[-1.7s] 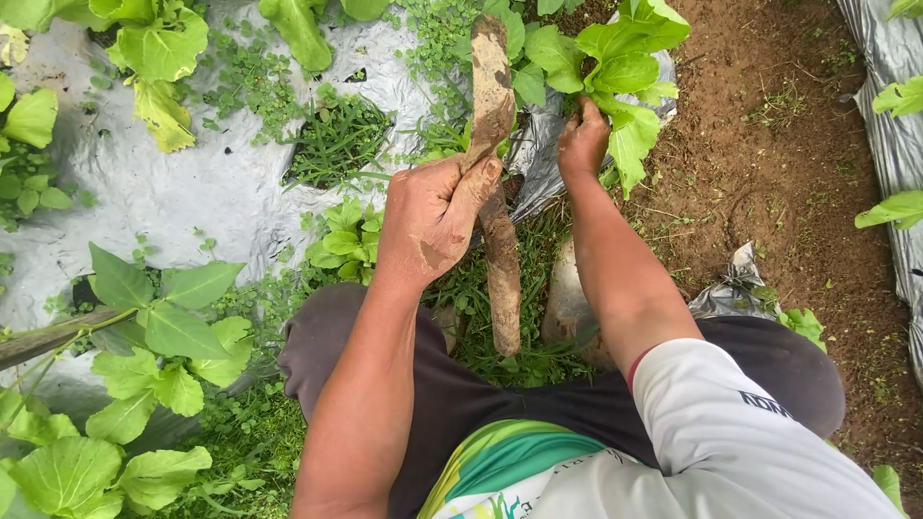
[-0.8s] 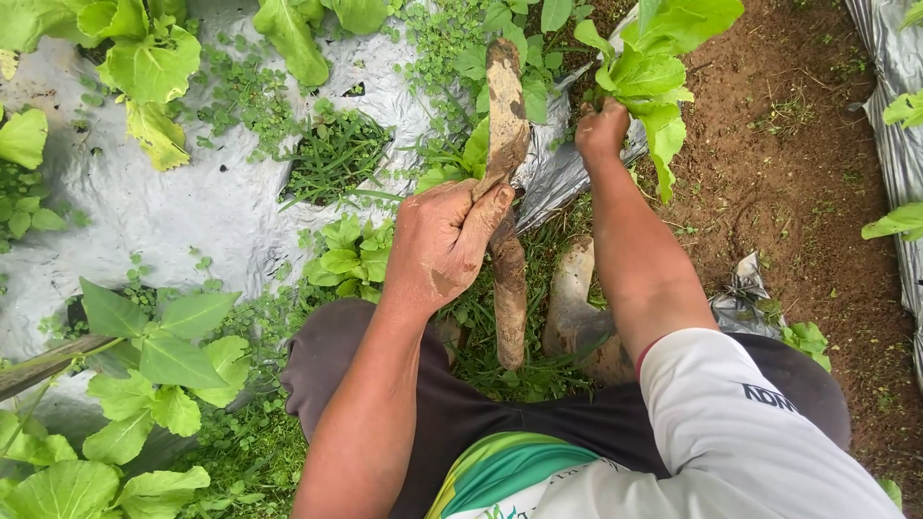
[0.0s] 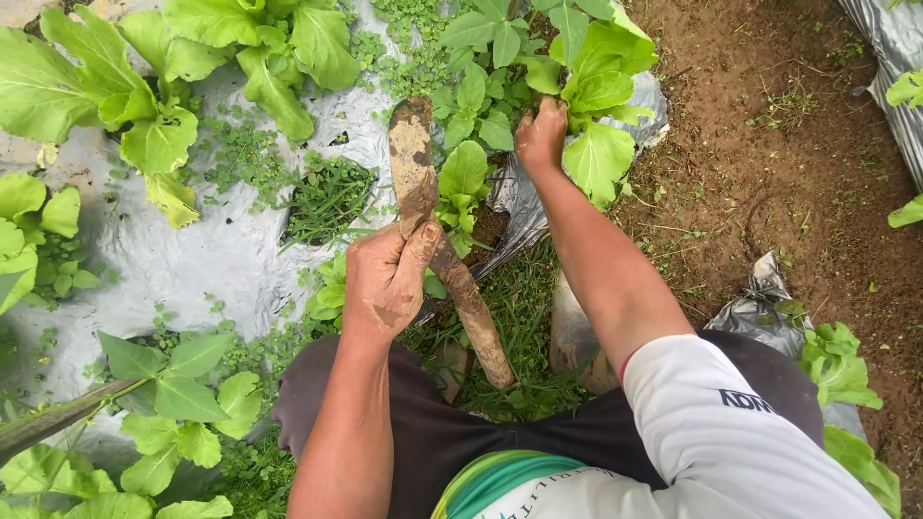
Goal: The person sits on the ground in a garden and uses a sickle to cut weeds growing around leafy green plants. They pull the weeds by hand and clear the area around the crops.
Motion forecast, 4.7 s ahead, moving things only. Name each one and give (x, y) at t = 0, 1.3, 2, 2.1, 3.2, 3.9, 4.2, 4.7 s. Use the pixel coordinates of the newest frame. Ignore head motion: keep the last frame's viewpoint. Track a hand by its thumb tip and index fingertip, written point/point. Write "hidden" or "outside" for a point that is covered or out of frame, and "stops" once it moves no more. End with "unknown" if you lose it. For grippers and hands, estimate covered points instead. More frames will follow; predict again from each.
muddy sickle with wooden handle: (430, 242) (422, 224) (417, 227) (416, 229) (418, 219) (411, 213) (410, 208) (410, 216)
left hand: (430, 220)/(422, 278) (420, 214)/(425, 262) (414, 218)/(425, 260) (413, 218)/(425, 260) (422, 218)/(418, 249) (415, 213)/(418, 227) (417, 211)/(410, 243) (410, 203)/(409, 256)
right hand: (533, 120)/(538, 102) (516, 92)/(523, 99) (497, 99)/(505, 100) (499, 104)/(507, 103) (476, 87)/(484, 76) (474, 87)/(482, 71) (478, 85)/(485, 66) (517, 139)/(518, 120)

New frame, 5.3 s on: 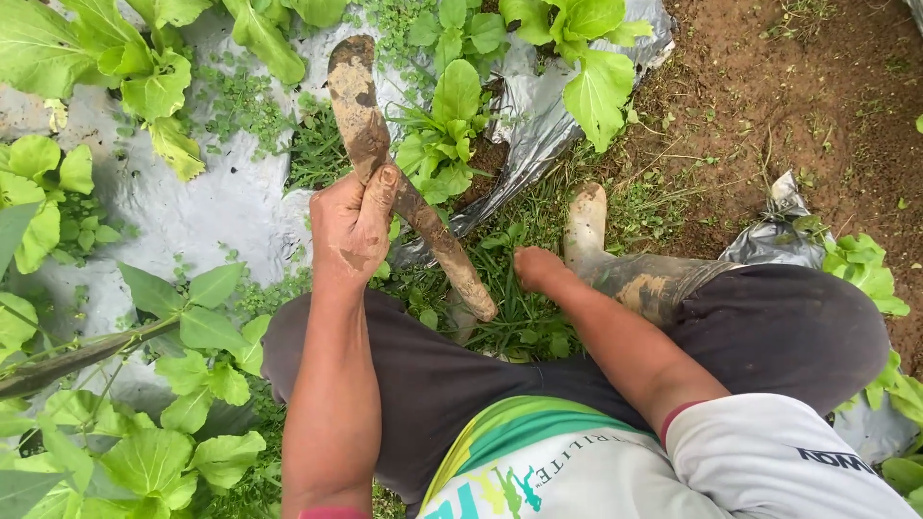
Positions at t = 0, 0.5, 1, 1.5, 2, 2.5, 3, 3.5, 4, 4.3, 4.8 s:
muddy sickle with wooden handle: (389, 179) (397, 194) (459, 198) (612, 138) (614, 140) (543, 142) (534, 132) (532, 134) (536, 131) (543, 119) (657, 89)
left hand: (387, 165)/(386, 221) (391, 180)/(388, 232) (456, 178)/(445, 225) (526, 121)/(522, 130) (478, 65)/(483, 57) (452, 71)/(455, 57) (452, 70)/(457, 67) (449, 79)/(455, 46) (457, 50)/(449, 64) (449, 74)/(457, 49) (469, 63)/(473, 54)
right hand: (523, 273)/(529, 279) (532, 271)/(540, 281) (528, 243)/(511, 189) (593, 152)/(602, 138) (588, 149)/(599, 141) (530, 143)/(542, 146) (522, 132)/(528, 133) (522, 136)/(527, 138) (521, 136)/(528, 138) (527, 122)/(531, 125) (624, 102)/(633, 79)

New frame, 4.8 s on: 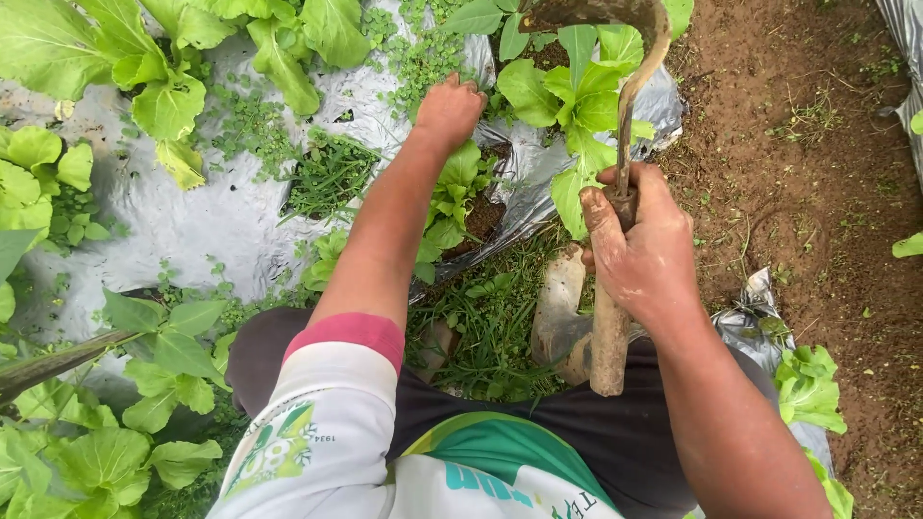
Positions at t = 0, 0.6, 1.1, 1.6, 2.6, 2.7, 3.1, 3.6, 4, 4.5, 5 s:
muddy sickle with wooden handle: (622, 195) (630, 192) (599, 192) (595, 193) (592, 193) (590, 194) (588, 199) (589, 195) (595, 190) (640, 206) (556, 270)
broad-leaved weed clump: (473, 89) (489, 90) hidden hidden hidden hidden hidden hidden (461, 48) (506, 189) (505, 360)
left hand: (468, 112)/(474, 104) (478, 115)/(499, 81) (493, 93)/(496, 87) (466, 107)/(492, 82) (483, 88)/(496, 77) (474, 94)/(492, 83) (484, 79)/(502, 57) (484, 81)/(501, 78) (457, 33)/(467, 30) (527, 195)/(530, 170) (502, 360)/(503, 359)
right hand: (591, 200)/(603, 180) (592, 196)/(608, 179) (565, 200)/(580, 184) (563, 201)/(576, 186) (561, 207)/(570, 190) (559, 208)/(568, 193) (555, 208)/(565, 195) (559, 208)/(569, 194) (562, 204)/(578, 186) (603, 197)/(612, 185) (518, 266)/(531, 253)

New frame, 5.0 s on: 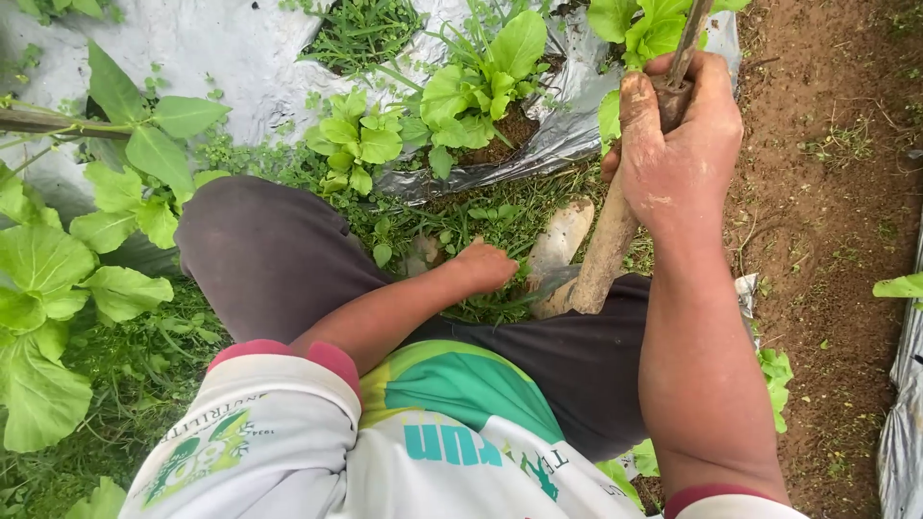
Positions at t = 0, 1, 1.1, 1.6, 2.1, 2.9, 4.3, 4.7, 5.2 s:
muddy sickle with wooden handle: (672, 94) (573, 114) (575, 119) (449, 134) (300, 150) (264, 125) (410, 133) (469, 130) (497, 126)
left hand: (496, 275)/(496, 276) (461, 119)/(465, 101) (468, 103)/(465, 92) (455, 105)/(460, 82) (294, 110)/(316, 132) (257, 93)/(281, 111) (401, 70)/(407, 106) (469, 99)/(470, 116) (494, 96)/(499, 112)
right hand: (632, 83)/(652, 69) (542, 110)/(563, 95) (543, 114)/(564, 101) (443, 166)/(463, 132) (482, 155)/(465, 134) (474, 118)/(478, 119) (527, 114)/(520, 108) (515, 112)/(500, 95) (537, 93)/(519, 81)

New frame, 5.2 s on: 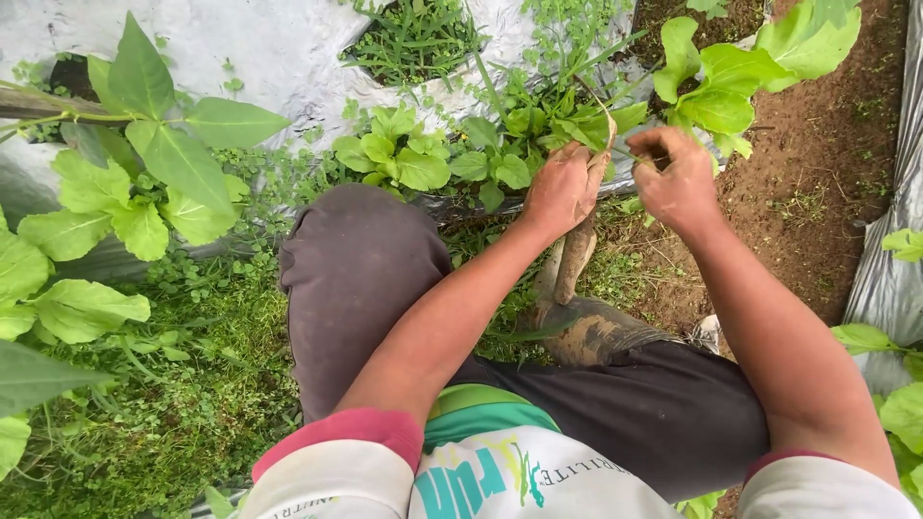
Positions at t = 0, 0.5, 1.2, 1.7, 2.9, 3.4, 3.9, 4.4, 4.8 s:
muddy sickle with wooden handle: (593, 185) (604, 192) (778, 219) (704, 198) (654, 167) (629, 177) (624, 176) (609, 177) (609, 172)
tuft of grass weeds: hidden hidden (609, 125) (609, 125) (612, 114) (591, 101) (572, 107) (562, 108) (561, 105)
left hand: (602, 158)/(591, 169) (620, 140)/(598, 154) (542, 100)/(537, 84) (590, 196)/(576, 170) (546, 141)/(535, 142) (531, 128)/(518, 121) (512, 130)/(510, 135) stops
right hand: (648, 163)/(631, 149) (579, 223)/(600, 157) (740, 207)/(758, 186) (680, 185)/(683, 174) (634, 166)/(637, 156) (622, 182)/(625, 165) (613, 179)/(615, 175) (602, 182)/(605, 180) (601, 176)/(606, 177)

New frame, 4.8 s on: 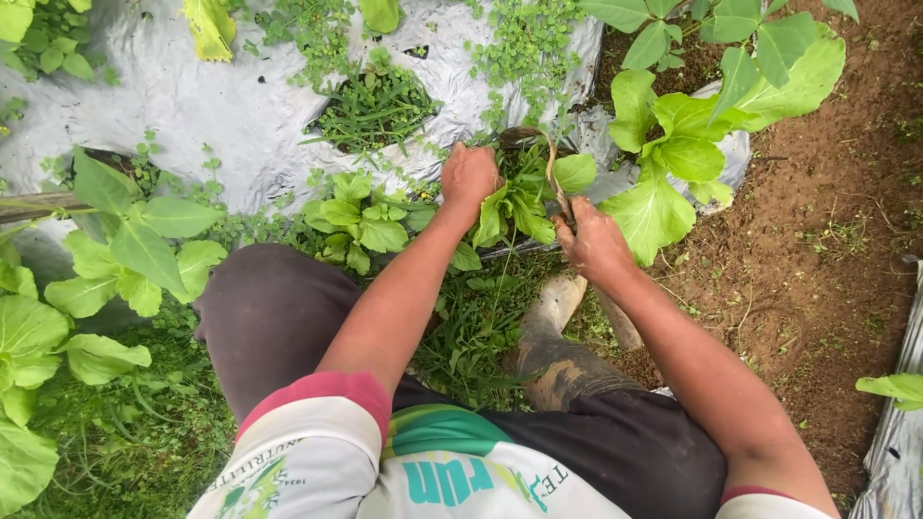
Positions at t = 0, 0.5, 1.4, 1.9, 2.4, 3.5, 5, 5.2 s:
muddy sickle with wooden handle: (568, 216) (566, 219) (560, 223) (588, 228) (591, 267) (559, 267) (558, 276) (557, 275)
tuft of grass weeds: (502, 159) (501, 160) (500, 162) (460, 168) (286, 244) hidden hidden hidden
left hand: (489, 167)/(492, 172) (492, 175)/(490, 173) (493, 180)/(489, 174) (477, 165)/(476, 166) (385, 129)/(372, 109) (507, 258)/(518, 219) (493, 175)/(495, 176) (490, 168)/(487, 167)
right hand: (558, 221)/(568, 220) (558, 222)/(564, 220) (557, 232)/(564, 226) (575, 228)/(578, 222) (559, 267)/(569, 257) (538, 266)/(544, 266) (533, 274)/(539, 280) (530, 273)/(540, 277)

